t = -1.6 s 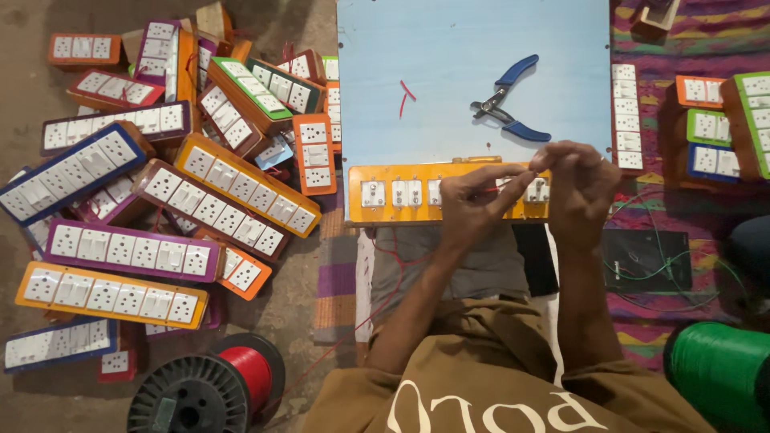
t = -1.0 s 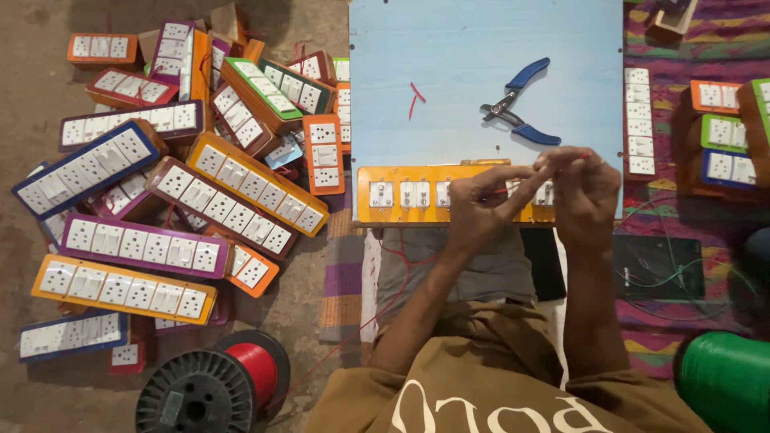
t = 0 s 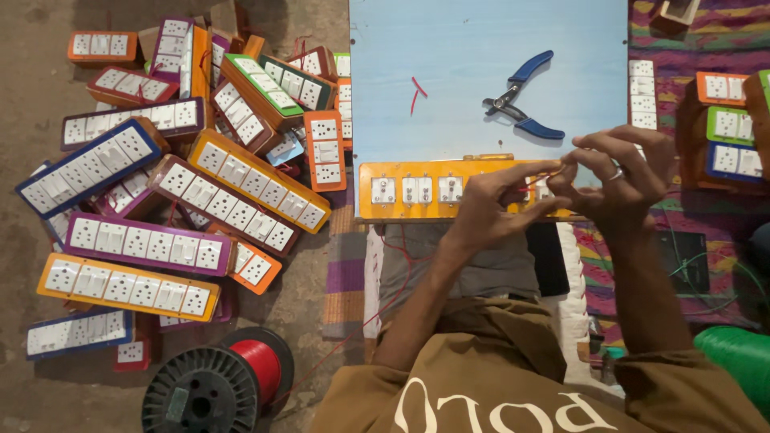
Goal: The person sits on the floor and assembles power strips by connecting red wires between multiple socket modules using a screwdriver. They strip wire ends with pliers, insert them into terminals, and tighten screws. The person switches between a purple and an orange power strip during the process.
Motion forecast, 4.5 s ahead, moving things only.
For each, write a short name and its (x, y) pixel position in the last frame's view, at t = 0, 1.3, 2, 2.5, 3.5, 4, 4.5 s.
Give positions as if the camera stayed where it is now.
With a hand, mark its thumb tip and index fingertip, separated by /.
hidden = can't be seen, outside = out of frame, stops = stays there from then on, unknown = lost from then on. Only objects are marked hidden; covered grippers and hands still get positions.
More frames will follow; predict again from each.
yellow-handled screwdriver: (487, 156) (487, 156) (487, 156) (487, 156) (522, 144) (540, 137) (506, 200)
long red wire: (541, 179) (567, 188) (577, 215) (565, 209) (368, 246) (354, 191) (384, 198)
short red wire: hidden hidden hidden hidden (433, 183) (461, 215) (461, 215)
yellow-orange socket panel: (464, 190) (464, 190) (464, 190) (464, 190) (429, 191) (450, 191) (454, 190)
left hand: (553, 199)/(551, 164) (530, 200)/(552, 185) (548, 214)/(566, 206) (534, 211)/(550, 200) (370, 179)/(363, 174) (380, 192)/(366, 199) (415, 191)/(397, 196)
right hand: (540, 163)/(570, 153) (599, 185)/(608, 174) (646, 202)/(653, 218) (610, 221)/(612, 211) (457, 160)/(455, 155) (517, 133)/(527, 115) (491, 210)/(496, 191)

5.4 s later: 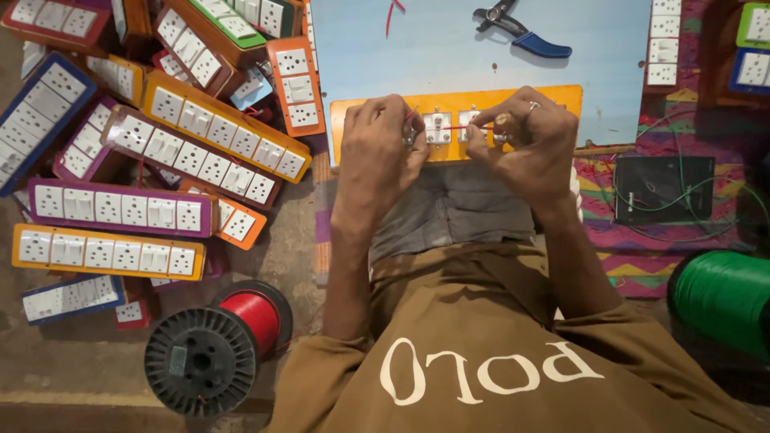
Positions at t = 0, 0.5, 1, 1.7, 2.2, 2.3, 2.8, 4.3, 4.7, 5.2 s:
yellow-handled screwdriver: (503, 123) (503, 124) (499, 125) (486, 127) (488, 124) (489, 121) (488, 119) (433, 119) (376, 136) (373, 136)
long red wire: (407, 123) (399, 117) (396, 118) (389, 133) (385, 125) (386, 126) (387, 123) (362, 145) stops
left hand: (421, 135)/(408, 119) (421, 135)/(403, 124) (421, 134)/(408, 124) (403, 134)/(389, 119) (405, 140)/(394, 124) (406, 142)/(395, 123) (406, 139)/(396, 125) (409, 141)/(378, 136) (403, 138)/(379, 133) (402, 139)/(374, 127)
right hand: (472, 128)/(481, 121) (474, 125)/(479, 116) (471, 127)/(475, 118) (461, 134)/(468, 120) (465, 130)/(472, 116) (465, 128)/(473, 118) (462, 124)/(465, 113) (442, 102)/(476, 71) (401, 124)/(405, 116) (399, 137)/(384, 119)

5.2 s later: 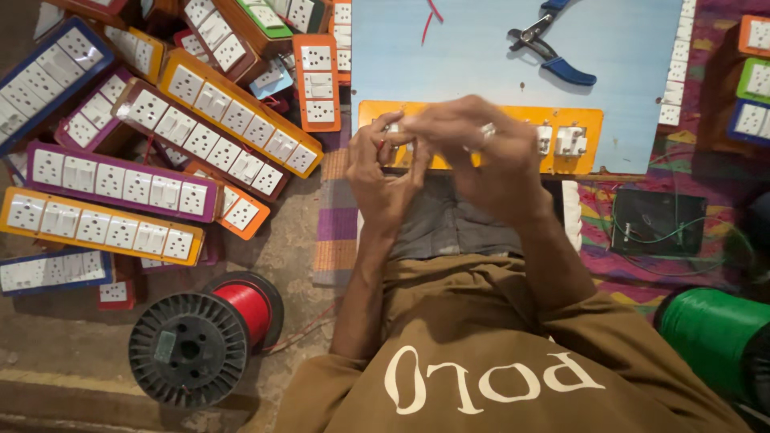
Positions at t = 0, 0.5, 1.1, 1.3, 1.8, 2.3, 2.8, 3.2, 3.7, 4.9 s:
yellow-handled screwdriver: (401, 136) (411, 133) (461, 122) (468, 119) (454, 143) (436, 144) (439, 154) (725, 131) (654, 150) (627, 140)
long red wire: (380, 147) (389, 139) hidden hidden hidden hidden hidden (432, 209) (443, 210) (446, 212)
left hand: (422, 141)/(397, 127) (425, 145)/(400, 128) (447, 150)/(415, 125) (441, 141)/(420, 127) (441, 149)/(411, 145) (445, 148)/(413, 151) (438, 156)/(417, 152) (566, 163)/(553, 138) (572, 155)/(560, 146) (545, 171)/(563, 145)
right hand: (426, 138)/(416, 120) (423, 142)/(413, 111) (446, 128)/(473, 97) (461, 120)/(482, 87) (446, 140)/(441, 115) (448, 147)/(454, 114) (444, 150)/(452, 124) (726, 140)/outside (615, 149)/(659, 135) (628, 140)/(626, 143)

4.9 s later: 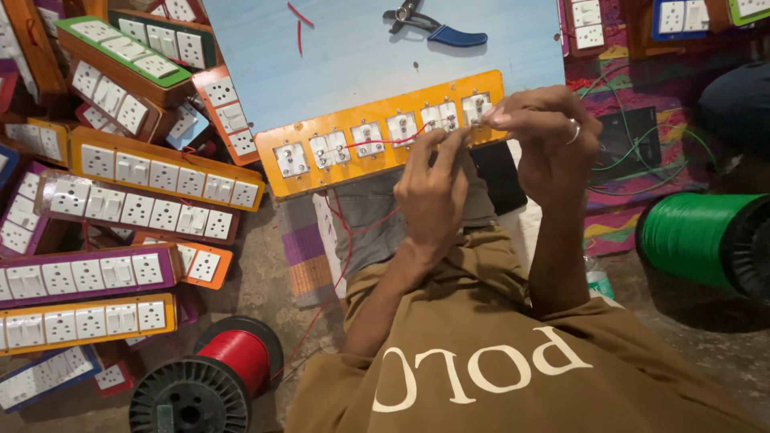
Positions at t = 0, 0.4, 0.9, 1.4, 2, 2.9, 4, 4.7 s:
blue-handled wire stripper pliers: (420, 19) (420, 19) (420, 19) (420, 19) (420, 19) (474, 192) (519, 143) (519, 138)
yellow-handled screwdriver: (496, 118) (502, 119) (504, 115) (502, 121) (403, 99) stops
long red wire: (373, 223) (378, 223) (372, 209) (371, 205) (371, 222) (358, 216) (378, 226) (382, 211)
left hand: (457, 154)/(462, 126) (473, 141)/(469, 119) (463, 146)/(476, 117) (472, 145)/(477, 119) (490, 127)/(478, 112) (455, 155)/(445, 148) (473, 143)/(467, 133) (474, 120)/(460, 120)
right hand: (512, 110)/(506, 116) (521, 103)/(517, 104) (507, 113)/(514, 90) (515, 105)/(547, 75) (432, 47)/outside (461, 195)/(443, 185) (493, 151)/(521, 99) (493, 156)/(502, 96)

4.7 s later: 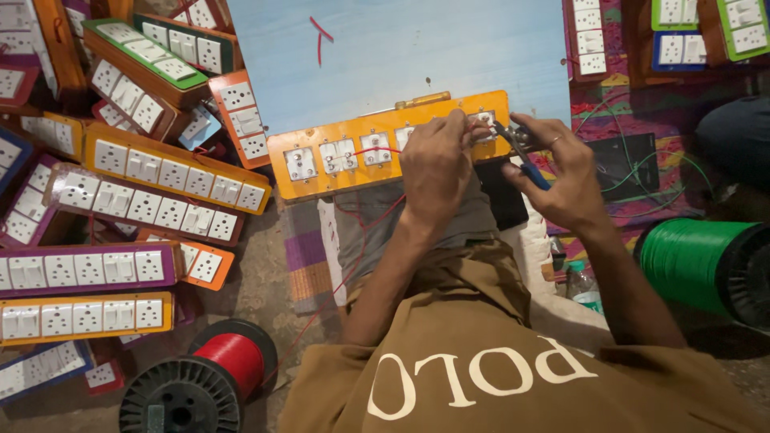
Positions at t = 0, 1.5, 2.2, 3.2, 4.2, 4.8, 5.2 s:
blue-handled wire stripper pliers: (521, 148) (419, 76) stops
yellow-handled screwdriver: (411, 103) (495, 62) (495, 153) (487, 136) (487, 138) (470, 141) (454, 140)
long red wire: (385, 214) (360, 219) (366, 216) (378, 218) (361, 223) (347, 225) (347, 225)
left hand: (477, 129)/(464, 129) (465, 151)/(449, 123) (448, 155)/(451, 128) (462, 143)/(451, 135) (452, 151)/(434, 145) (429, 166)/(422, 167) (421, 176)/(425, 136)
right hand: (496, 164)/(506, 107) (547, 46)/(533, 29) (456, 143)/(469, 137) (500, 111)/(506, 75) (508, 134)/(511, 123) (467, 140)/(469, 138) (470, 137)/(470, 145)

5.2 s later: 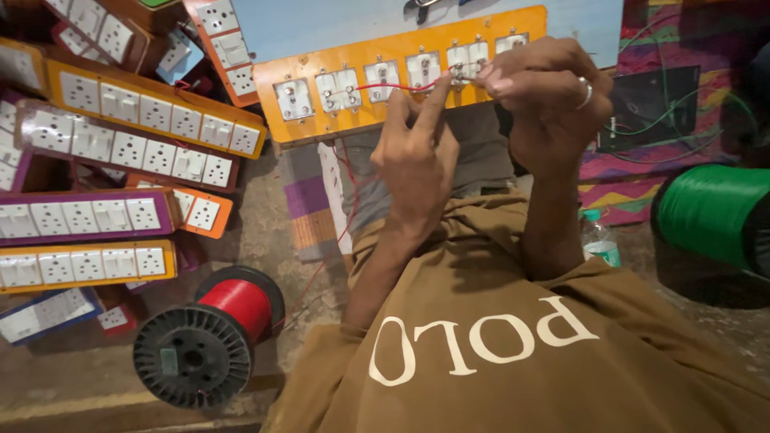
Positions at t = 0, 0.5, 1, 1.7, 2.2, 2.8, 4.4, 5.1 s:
blue-handled wire stripper pliers: (427, 5) (427, 5) (427, 5) (427, 5) (427, 5) (427, 5) (638, 3) (454, 159)
yellow-handled screwdriver: (484, 79) (480, 83) (481, 74) (511, 80) (500, 82) (498, 83) (425, 29) (425, 29)
long red wire: (355, 180) (361, 182) (360, 179) (373, 174) (372, 175) (368, 174) (393, 108) (422, 130)
left hand: (439, 124)/(447, 75) (436, 127)/(447, 82) (438, 120)/(447, 75) (471, 91)/(446, 69) (472, 91)/(446, 68) (471, 93)/(442, 69) (383, 125)/(369, 115) (420, 141)/(415, 125)
right hand: (504, 76)/(503, 86) (504, 83)/(506, 84) (514, 74)/(513, 77) (495, 94)/(524, 49) (494, 100)/(522, 57) (489, 95)/(514, 64) outside (435, 178)/(440, 133)

